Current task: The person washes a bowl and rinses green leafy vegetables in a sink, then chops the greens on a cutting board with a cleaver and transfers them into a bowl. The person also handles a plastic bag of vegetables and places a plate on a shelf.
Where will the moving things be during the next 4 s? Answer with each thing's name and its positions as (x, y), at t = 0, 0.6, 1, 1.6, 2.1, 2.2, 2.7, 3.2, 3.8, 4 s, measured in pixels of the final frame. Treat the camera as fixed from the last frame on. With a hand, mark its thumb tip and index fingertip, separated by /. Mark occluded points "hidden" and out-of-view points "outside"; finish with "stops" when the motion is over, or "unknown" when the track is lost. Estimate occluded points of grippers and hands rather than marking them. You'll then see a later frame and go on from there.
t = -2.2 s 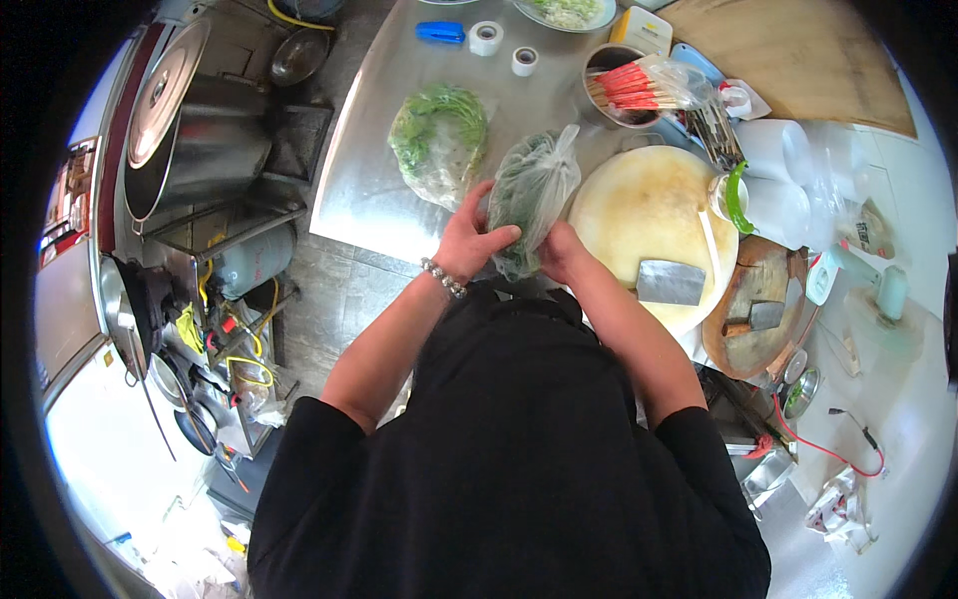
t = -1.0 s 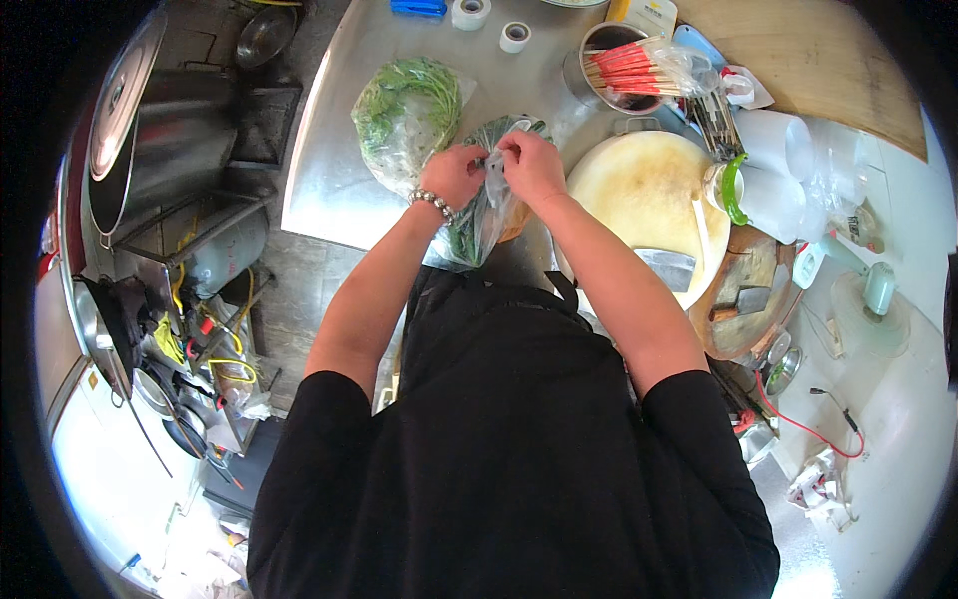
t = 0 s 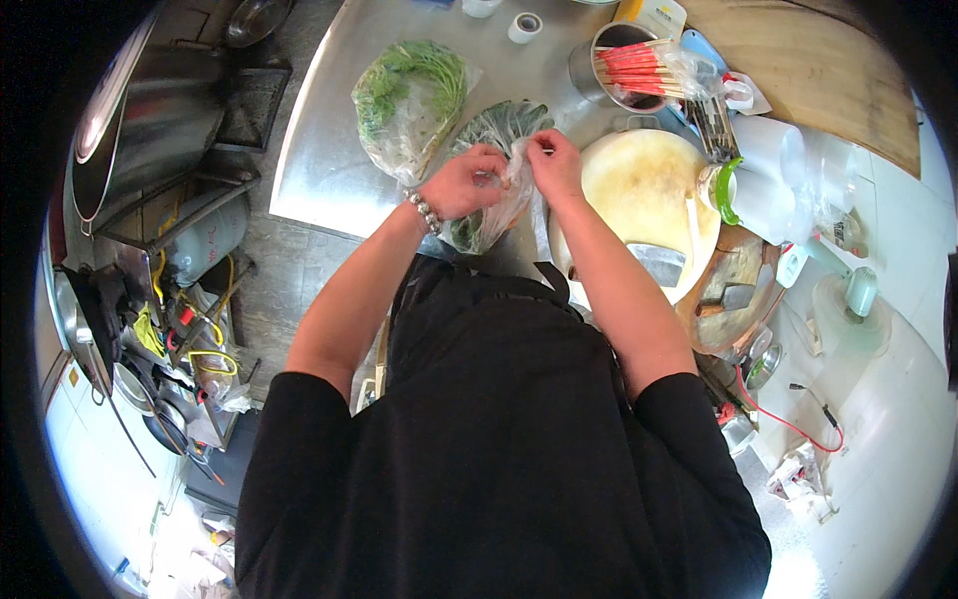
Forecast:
clear plastic bag of cucumbers: (494, 180) (488, 189) (484, 188) (514, 193) (513, 179) (516, 183) (530, 167) (510, 176) (498, 171) (528, 181)
pair of green cucumbers: hidden hidden hidden (536, 147) (546, 153) (543, 158) (497, 137) (669, 165) (638, 199) (646, 193)
left hand: (496, 197)/(502, 184) (482, 184)/(493, 157) (439, 177)/(437, 163) (525, 157)/(521, 138) (543, 161)/(538, 141) (547, 165)/(541, 148) (547, 158)/(539, 145) (587, 59)/(607, 43) (624, 139)/(605, 133) (588, 158)/(581, 110)
right hand: (525, 146)/(526, 141) (510, 145)/(507, 135) (564, 133)/(563, 129) (597, 132)/(587, 130) (617, 125)/(606, 119) (619, 129)/(608, 121) (608, 145)/(602, 132) (569, 180)/(561, 178) (546, 215)/(541, 225) (571, 197)/(561, 203)

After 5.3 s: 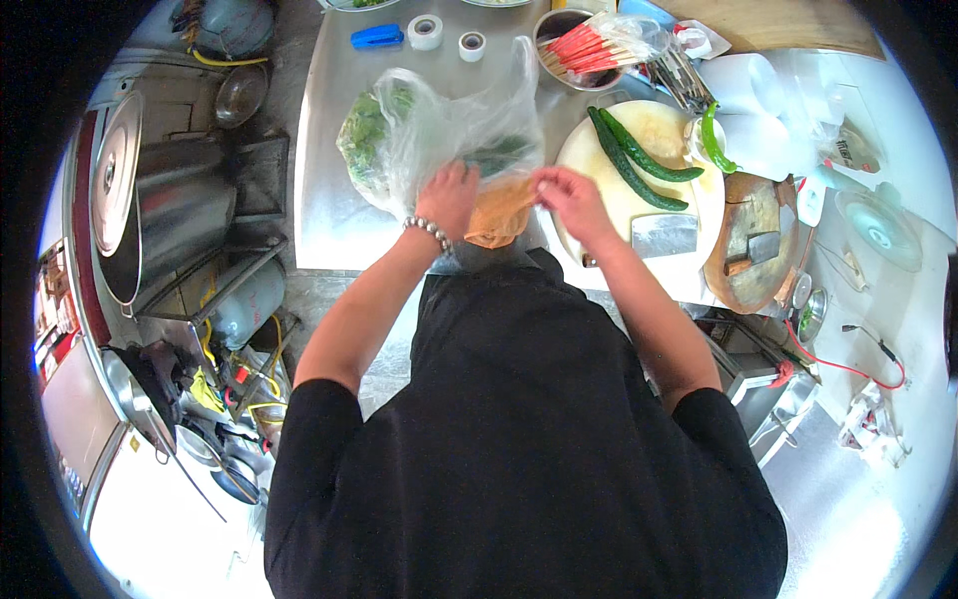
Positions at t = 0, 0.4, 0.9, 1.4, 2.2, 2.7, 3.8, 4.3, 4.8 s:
clear plastic bag of cucumbers: (472, 142) (504, 140) (368, 122) (398, 146) hidden hidden hidden hidden hidden
plastic bag of leafy greens: (371, 142) (371, 142) (371, 142) (430, 107) (784, 243) (775, 228) hidden hidden hidden
left hand: (469, 205)/(473, 169) (506, 194)/(491, 156) (372, 140)/(361, 121) (396, 161)/(382, 128) (700, 286)/(711, 272) (665, 354)/(664, 337) (598, 433)/(597, 429) (516, 481)/(511, 475) (524, 503)/(523, 498)
right hand: (544, 185)/(534, 176) (526, 167)/(516, 171) (463, 126)/(469, 124) (388, 139)/(427, 122) (792, 248)/(783, 243) (789, 224)/(789, 227) (691, 275)/(693, 275) (660, 390)/(667, 383) (654, 402)/(663, 392)

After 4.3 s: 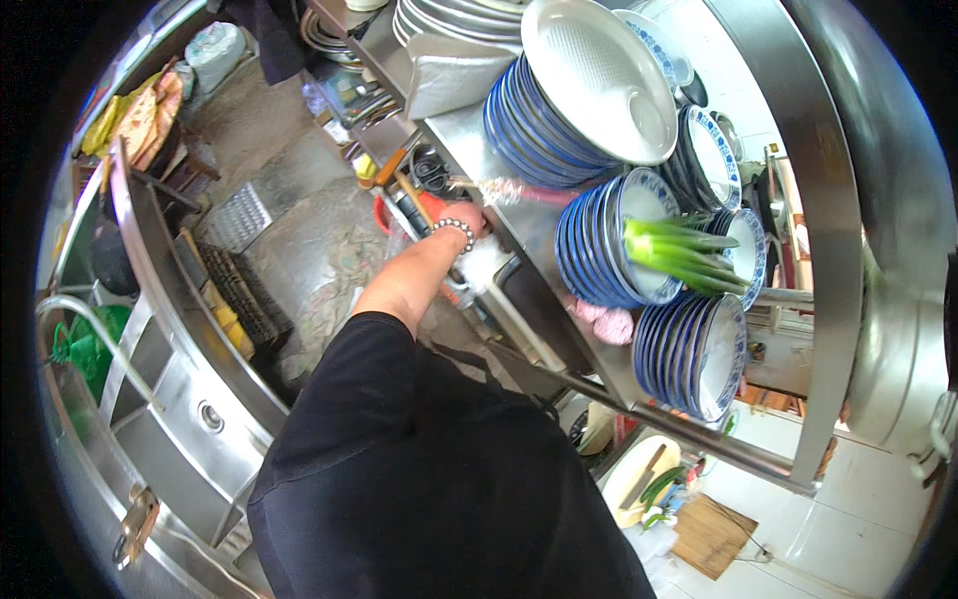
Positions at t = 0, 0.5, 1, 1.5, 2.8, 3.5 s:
pair of green cucumbers: (660, 484) (660, 484) (660, 484) (660, 484) (650, 468) (613, 561)
pale green vegetable peeler: hidden hidden (465, 354) (598, 519) (648, 451) (645, 571)
left hand: (483, 223)/(476, 218) (456, 197)/(444, 195) (434, 342)/(434, 345) (584, 513)/(589, 512) (660, 446)/(655, 458) (640, 567)/(624, 570)
right hand: (549, 473)/(541, 481) (555, 467)/(546, 477) (530, 437)/(519, 445) (599, 511)/(601, 502) (522, 495)/(519, 486) (403, 529)/(385, 548)

